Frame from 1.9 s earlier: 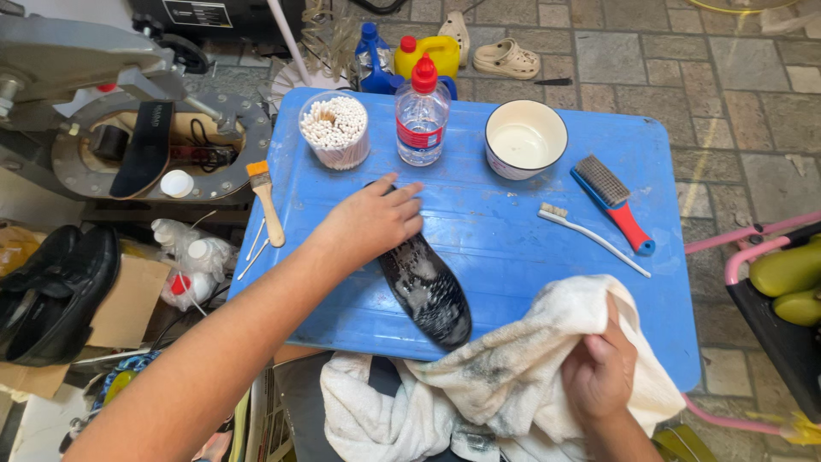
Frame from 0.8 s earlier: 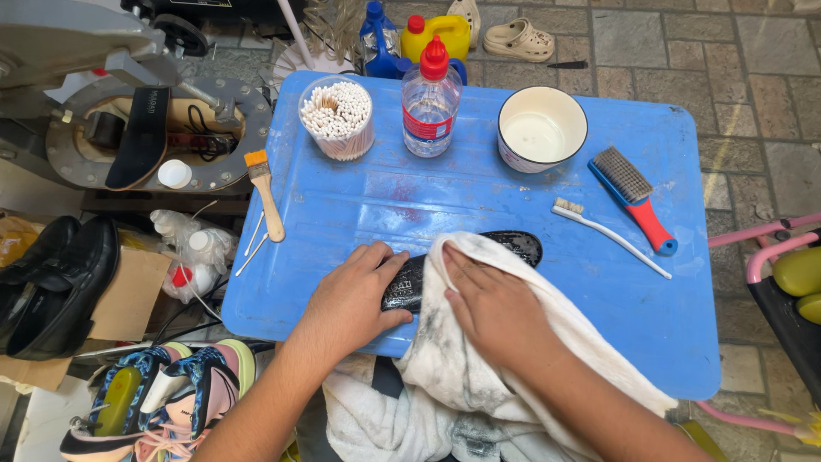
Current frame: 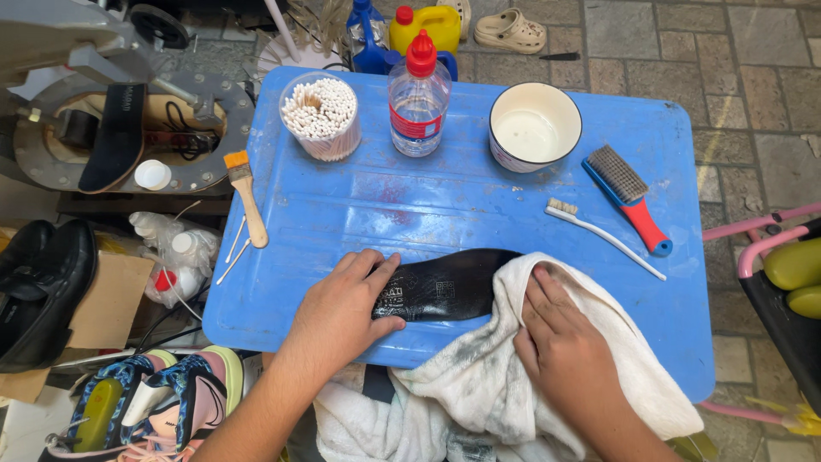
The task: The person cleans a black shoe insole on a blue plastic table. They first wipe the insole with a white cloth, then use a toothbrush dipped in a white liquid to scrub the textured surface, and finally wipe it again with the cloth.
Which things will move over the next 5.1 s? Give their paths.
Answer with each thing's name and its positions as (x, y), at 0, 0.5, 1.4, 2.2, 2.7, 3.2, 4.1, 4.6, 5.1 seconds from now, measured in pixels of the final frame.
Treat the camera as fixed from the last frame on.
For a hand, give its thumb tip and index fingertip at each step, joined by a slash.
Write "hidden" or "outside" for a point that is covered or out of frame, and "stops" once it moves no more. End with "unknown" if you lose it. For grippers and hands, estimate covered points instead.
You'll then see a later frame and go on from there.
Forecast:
black insole with orange underside: (449, 285) (442, 281) (454, 245) (425, 268) (412, 298) (382, 284) (382, 259) (451, 237) (402, 270)
stained white cloth: (507, 372) (512, 381) (488, 375) (496, 357) (501, 360) (498, 369) (496, 360) (473, 372) (474, 356)
left hand: (400, 329)/(398, 252) (425, 336)/(401, 245) (412, 310)/(420, 242) (432, 313)/(396, 248) (407, 287)/(448, 254) (361, 259)/(391, 224) (401, 302)/(338, 246) (408, 295)/(395, 250) (411, 308)/(391, 237)
right hand: (523, 329)/(523, 300) (524, 345)/(533, 302) (436, 323)/(434, 275) (530, 299)/(519, 273) (573, 290)/(557, 277) (574, 294)/(558, 285) (546, 277)/(534, 270) (406, 314)/(407, 272) (459, 284)/(452, 237)

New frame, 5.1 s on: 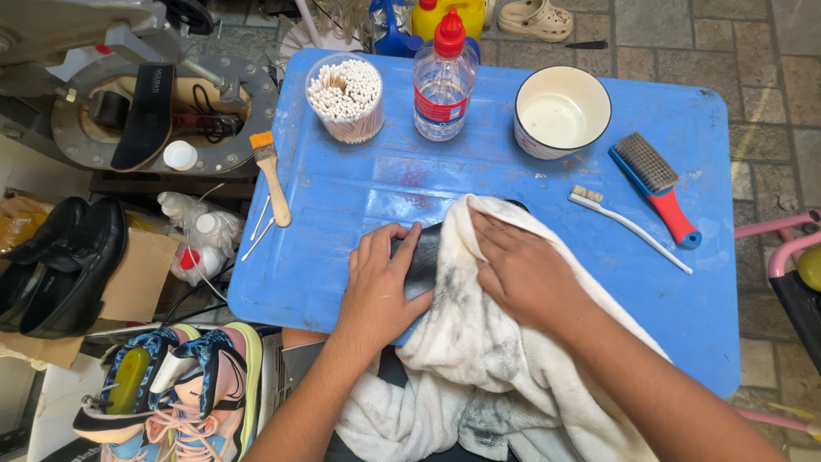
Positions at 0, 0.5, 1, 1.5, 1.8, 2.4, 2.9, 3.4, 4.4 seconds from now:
black insole with orange underside: (426, 257) (437, 254) (435, 253) (440, 254) (431, 239) (466, 241) (480, 224) (478, 226) (479, 232)
stained white cloth: (494, 346) (510, 347) (525, 352) (523, 362) (514, 366) stops
left hand: (434, 295)/(416, 224) (448, 293)/(418, 224) (446, 292)/(416, 223) (446, 292)/(417, 226) (441, 274)/(405, 209) (499, 215)/(503, 191) (496, 218)/(504, 184) (498, 219)/(505, 186) (497, 223)/(502, 195)
right hand: (483, 272)/(476, 225) (521, 267)/(520, 218) (538, 281)/(528, 254) (547, 285)/(543, 279) (529, 254)/(530, 237) (532, 225)/(511, 219) (532, 233)/(528, 209) (524, 238)/(523, 218) (524, 240)/(522, 216)

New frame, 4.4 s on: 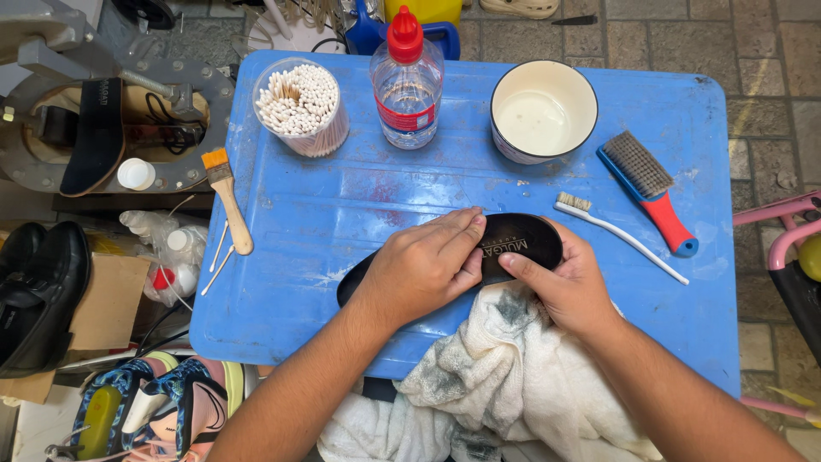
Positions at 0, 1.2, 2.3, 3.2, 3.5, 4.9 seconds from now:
black insole with orange underside: (455, 257) (469, 274) (512, 216) (567, 237) (556, 235) (572, 199)
left hand: (473, 249)/(477, 220) (477, 239)/(478, 224) (450, 217)/(444, 178) (484, 251)/(480, 203) (484, 236)/(475, 216) (368, 178)/(384, 199)
right hand: (506, 262)/(503, 234) (538, 223)/(526, 226) (569, 223)/(534, 212) (539, 245)/(535, 224) (516, 253)/(509, 238) (610, 210)/(601, 200)

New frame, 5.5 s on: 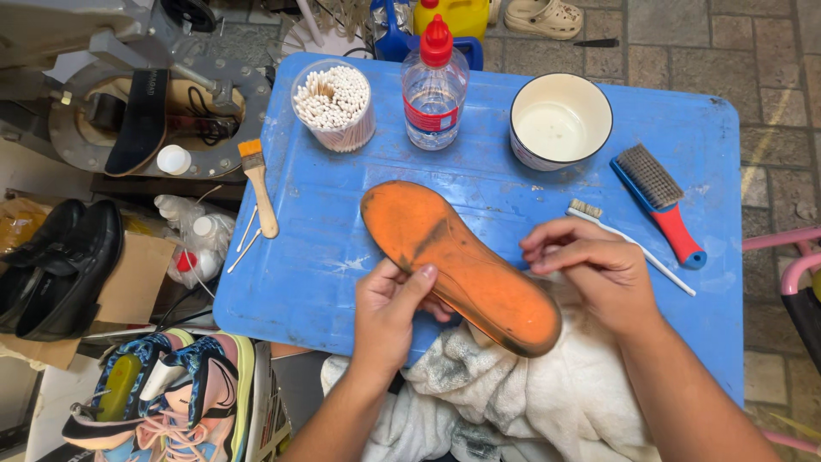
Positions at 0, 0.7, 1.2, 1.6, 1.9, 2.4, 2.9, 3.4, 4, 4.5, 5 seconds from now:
black insole with orange underside: (459, 267) (465, 234) (100, 221) (149, 110) (135, 169) hidden hidden hidden (192, 107) stops
black loafer with studded sole: hidden hidden hidden hidden hidden (489, 127) (489, 127) (625, 103) (584, 142) (418, 270) (411, 236)
left hand: (429, 269)/(435, 267) (454, 355)/(412, 270) (105, 306)/(22, 265) (160, 159)/(92, 129) (149, 214)/(80, 183) (29, 458)/outside unknown
right hand: (550, 273)/(534, 265) (516, 344)/(487, 298) (503, 318)/(478, 303) (505, 313)/(482, 289) (451, 318)/(417, 306) (279, 382)/(253, 387) (328, 406)/(330, 404) (581, 147)/(628, 120) (636, 232)/(613, 182) (508, 301)/(530, 280) (493, 266)/(513, 236)

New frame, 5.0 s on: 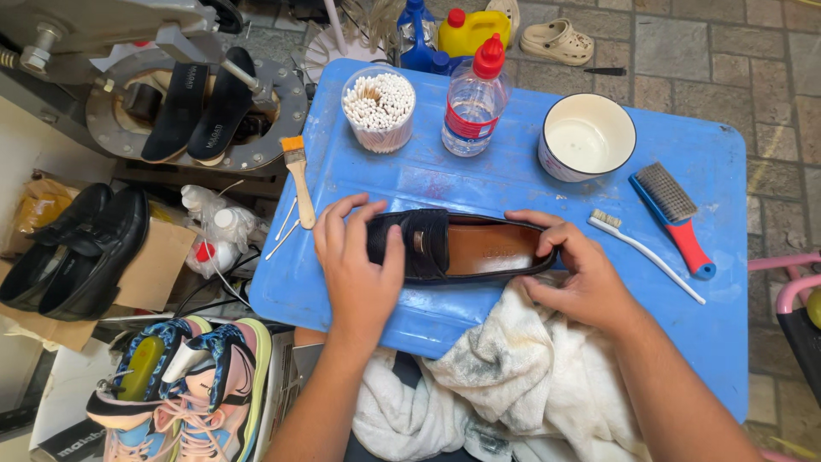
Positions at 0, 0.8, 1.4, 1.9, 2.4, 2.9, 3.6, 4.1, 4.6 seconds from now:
black loafer with studded sole: (449, 248) (461, 252) (474, 255) (481, 245) (489, 257) (493, 236) (427, 259) (455, 273) (478, 275)
left hand: (398, 232)/(387, 210) (483, 285)/(479, 238) (489, 280)/(495, 237) (462, 280)/(470, 190) (459, 267)/(458, 211) (387, 263)/(379, 223) (417, 248)/(402, 192) (470, 272)/(438, 208) (513, 291)/(513, 276)
right hand: (521, 283)/(545, 254) (514, 300)/(545, 264) (518, 303)/(540, 235) (549, 249)/(549, 220) (557, 259)/(556, 207) (592, 241)/(573, 203) (571, 252)/(567, 249) (630, 233)/(634, 228) (687, 217)/(691, 212)

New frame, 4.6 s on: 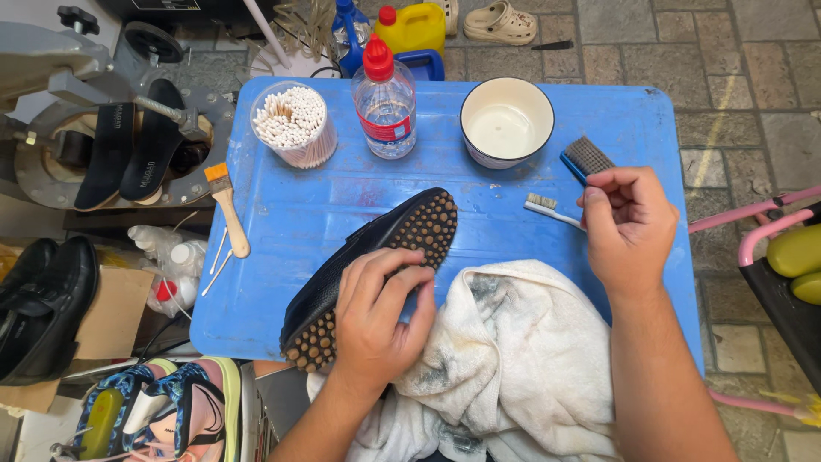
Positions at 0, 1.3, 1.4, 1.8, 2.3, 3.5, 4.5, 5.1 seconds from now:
white toothbrush: (577, 223) (555, 199) (549, 169) (519, 128) (557, 143) (536, 142) (463, 272) (482, 253)
left hand: (431, 285)/(425, 270) (416, 312)/(386, 222) (413, 311)/(390, 221) (409, 309)/(382, 219) (411, 306)/(382, 217) (408, 312)/(379, 212) (407, 308)/(376, 204) (402, 299)/(375, 204)
right hand: (593, 186)/(596, 181) (554, 206)/(561, 199) (552, 179)/(556, 170) (538, 124)/(530, 121) (578, 160)/(567, 147) (541, 159)/(533, 139) (476, 280)/(473, 268) (487, 256)/(488, 243)

